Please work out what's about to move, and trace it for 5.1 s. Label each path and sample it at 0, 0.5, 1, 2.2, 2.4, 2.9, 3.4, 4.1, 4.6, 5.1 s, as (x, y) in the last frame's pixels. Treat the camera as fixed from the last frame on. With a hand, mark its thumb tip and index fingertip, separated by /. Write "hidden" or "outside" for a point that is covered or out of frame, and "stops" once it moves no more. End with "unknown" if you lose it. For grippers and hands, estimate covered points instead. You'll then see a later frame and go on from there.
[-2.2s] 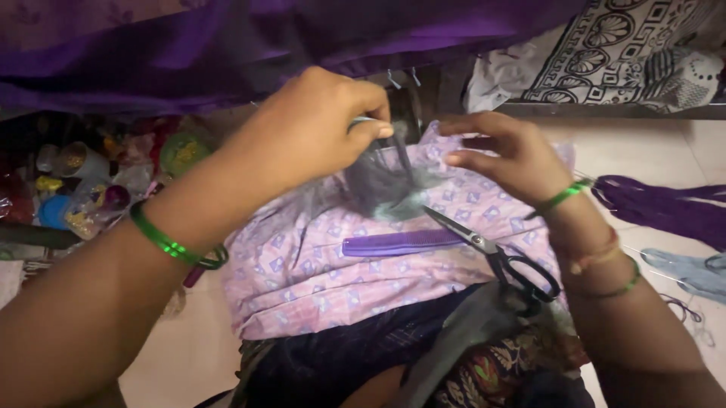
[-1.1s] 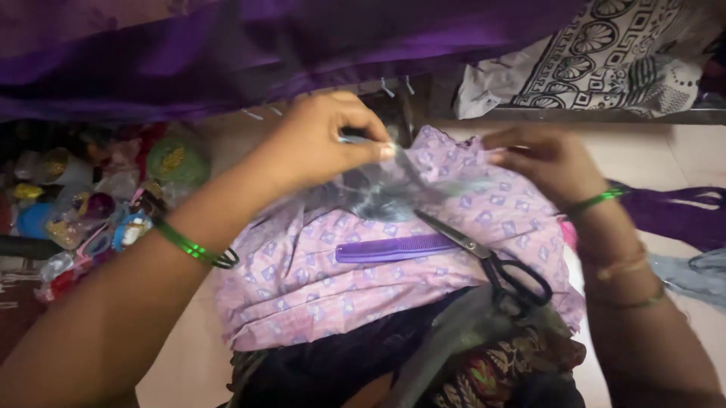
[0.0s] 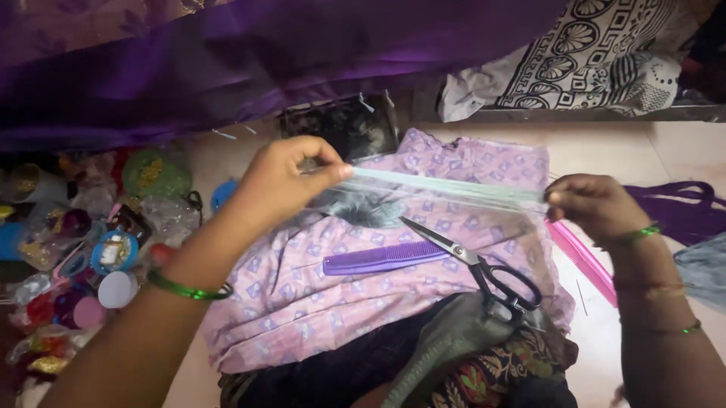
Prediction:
thick grey thread bundle: (363, 209) (379, 217) (354, 222) (354, 222) (354, 222) (354, 222) (354, 222) (371, 203) hidden hidden
thin grey thread bunch: (442, 189) (453, 204) (418, 227) (424, 243) (419, 222) (372, 221) (318, 231) (204, 229) (197, 181) (254, 259)
left hand: (345, 170)/(339, 170) (397, 212)/(390, 204) (352, 242)/(354, 243) (330, 274)/(335, 289) (325, 262)/(333, 274) (303, 251)/(314, 264) (268, 243)/(282, 255) (157, 215)/(178, 228) (140, 170)/(154, 176) (257, 328)/(252, 330)
right hand: (553, 200)/(547, 201) (532, 189)/(528, 172) (488, 223)/(485, 224) (512, 210)/(507, 211) (516, 174)/(509, 172) (356, 257)/(345, 241) (419, 170)/(413, 163) (412, 200)/(403, 206) unknown

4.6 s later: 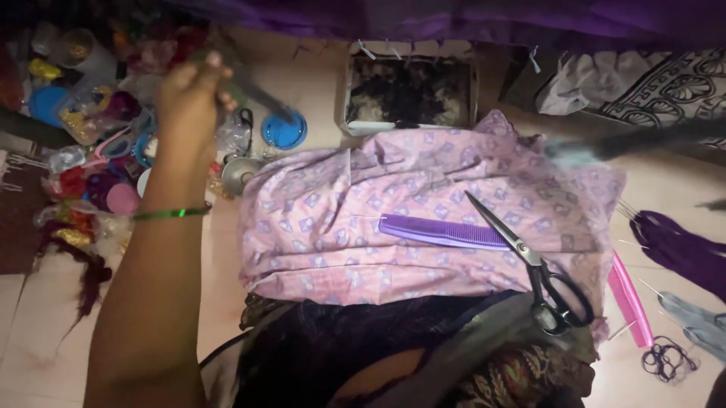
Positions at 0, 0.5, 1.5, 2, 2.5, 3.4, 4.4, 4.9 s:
thick grey thread bundle: hidden hidden (439, 228) (430, 232) (434, 251) (445, 273) hidden hidden
thin grey thread bunch: (261, 96) (297, 196) (296, 206) stops
left hand: (219, 63)/(230, 75) (290, 265)/(282, 266) (417, 242)/(415, 259) (446, 277)/(434, 274) (429, 224)/(445, 250) (460, 283)/(451, 288) (455, 199)/(453, 188) (332, 154)/(329, 147)

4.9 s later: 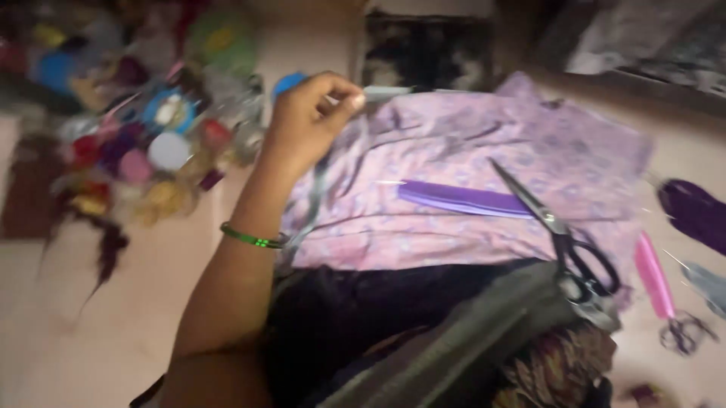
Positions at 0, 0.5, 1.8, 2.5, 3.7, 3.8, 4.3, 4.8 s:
thin grey thread bunch: (321, 181) (322, 172) (315, 164) (338, 181) (311, 196) (312, 199) (359, 153) (293, 168)
black-handled scissors: (555, 224) (555, 224) (555, 224) (555, 224) (539, 171) (541, 181) (578, 231) (549, 223)
left hand: (359, 106)/(356, 99) (334, 211)/(312, 208) (434, 148)/(430, 113) (507, 164)/(502, 166) (490, 103)/(490, 105) (492, 102)/(489, 105) (403, 45)/(406, 52) (319, 70)/(320, 67)

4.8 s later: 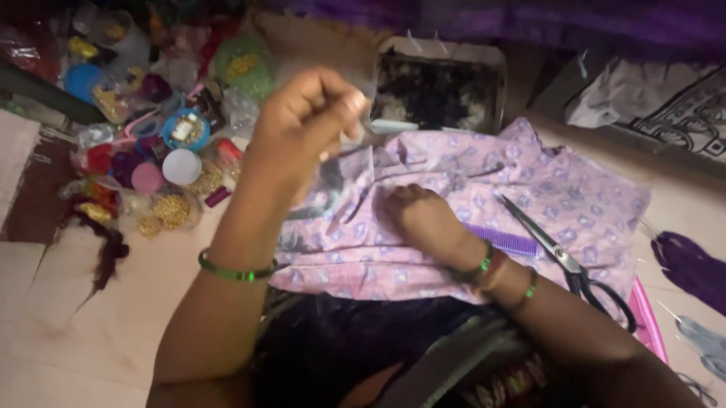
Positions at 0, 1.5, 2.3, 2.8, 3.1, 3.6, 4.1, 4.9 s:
thin grey thread bunch: (323, 193) (435, 279) (433, 283) (432, 284) (437, 279) (455, 271) (446, 273) (520, 185)
sewing needle: hidden (535, 202) (532, 208) (536, 227) (537, 224) (529, 196) hidden hidden
left hand: (359, 106)/(360, 103) (523, 198)/(525, 194) (522, 198)/(525, 194) (528, 215)/(525, 210) (522, 218)/(519, 212) (519, 213)/(517, 208) (519, 204)/(515, 203) (506, 199)/(502, 193)
right hand: (392, 216)/(387, 205) (530, 224)/(533, 214) (530, 222)/(531, 213) (541, 221)/(547, 209) (541, 220)/(547, 209) (535, 195)/(522, 194) (527, 193)/(518, 191) (576, 169)/(577, 167)

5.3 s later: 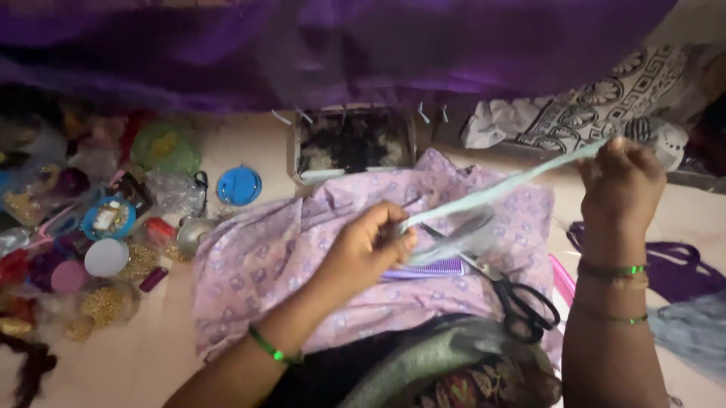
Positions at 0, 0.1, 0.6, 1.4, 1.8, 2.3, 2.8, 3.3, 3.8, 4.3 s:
thin grey thread bunch: (493, 193) (497, 191) (411, 168) (469, 190) (547, 182) (471, 198) (485, 195) (486, 209) (597, 83) (547, 209)
left hand: (414, 240)/(411, 232) (415, 228)/(418, 227) (431, 111)/(446, 118) (478, 181)/(480, 149) (460, 243)/(458, 249) (453, 169)/(451, 159) (480, 166)/(467, 153) (496, 170)/(498, 141) (476, 203)/(476, 214) (474, 160)/(487, 144)
right hand: (613, 139)/(612, 143) (599, 142)/(598, 143) (473, 178)/(473, 155) (518, 132)/(522, 134) outside (489, 165)/(491, 156) (504, 137)/(518, 130) (516, 144)/(523, 134) outside (619, 74)/(634, 64)

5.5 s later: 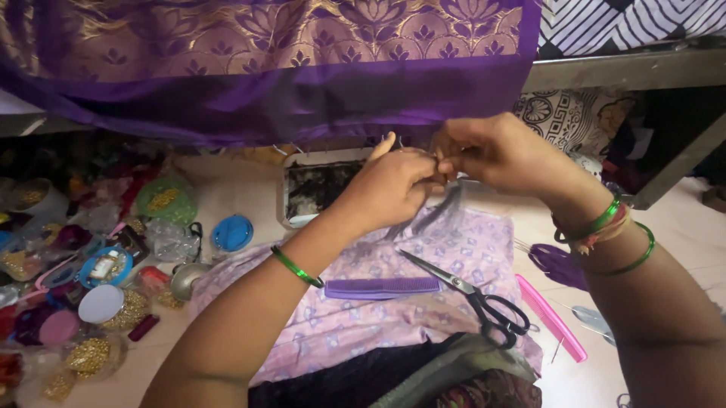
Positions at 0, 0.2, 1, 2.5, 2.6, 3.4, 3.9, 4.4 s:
thin grey thread bunch: (442, 204) (441, 194) (495, 154) (518, 190) (572, 176) (444, 273) stops
purple comb: (382, 288) (382, 288) (382, 288) (421, 277) (439, 288) (502, 255) (505, 234) (547, 225)
left hand: (429, 190)/(439, 180) (443, 182)/(445, 160) (419, 235)/(418, 249) (484, 184)/(484, 187) (536, 174)/(543, 174) (394, 288)/(399, 298) (392, 296)/(396, 305) (387, 297)/(392, 307)
right hand: (446, 165)/(443, 157) (450, 133)/(450, 128) (611, 39)/(604, 38) (468, 304)/(459, 291) (490, 305)/(482, 295) (504, 272)/(506, 262) (512, 270)/(512, 267) (541, 256)/(541, 256)

